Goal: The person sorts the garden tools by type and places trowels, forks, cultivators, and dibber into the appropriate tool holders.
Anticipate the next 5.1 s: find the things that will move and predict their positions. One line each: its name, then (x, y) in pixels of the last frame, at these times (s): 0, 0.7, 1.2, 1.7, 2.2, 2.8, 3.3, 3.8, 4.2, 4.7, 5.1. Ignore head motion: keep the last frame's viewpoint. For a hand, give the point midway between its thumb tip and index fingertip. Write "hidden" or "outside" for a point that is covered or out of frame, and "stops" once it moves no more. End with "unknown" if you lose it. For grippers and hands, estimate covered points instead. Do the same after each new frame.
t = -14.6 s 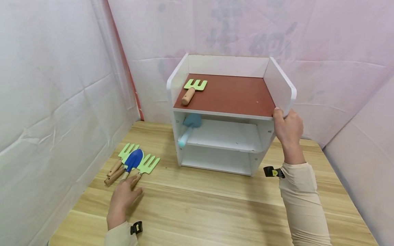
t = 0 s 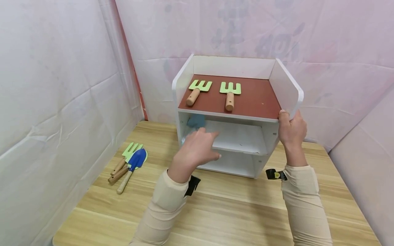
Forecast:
left hand: (224, 147) (203, 163) (191, 171) (178, 171) (162, 174) (147, 177) (136, 177) (129, 180) stops

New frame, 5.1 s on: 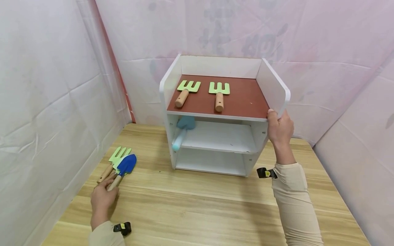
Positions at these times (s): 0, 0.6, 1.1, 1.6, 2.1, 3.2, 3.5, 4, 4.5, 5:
dark blue trowel with wooden handle: (121, 174) (122, 173) (119, 171) (122, 171) (124, 168) (137, 171) (145, 170) (160, 167) (175, 162) (187, 155)
left hand: (115, 187) (115, 182) (113, 182) (115, 182) (116, 181) (128, 190) (137, 188) (153, 185) (169, 179) (181, 171)

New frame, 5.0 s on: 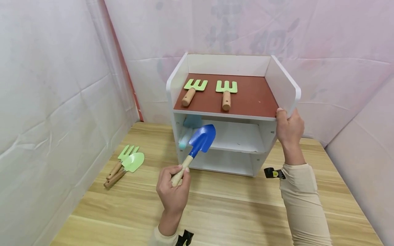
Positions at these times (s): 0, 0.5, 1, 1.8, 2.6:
dark blue trowel with wooden handle: (193, 154) (201, 149) (206, 142) (211, 137) (216, 134)
left hand: (187, 171) (199, 168) (207, 159) (214, 148) (220, 143)

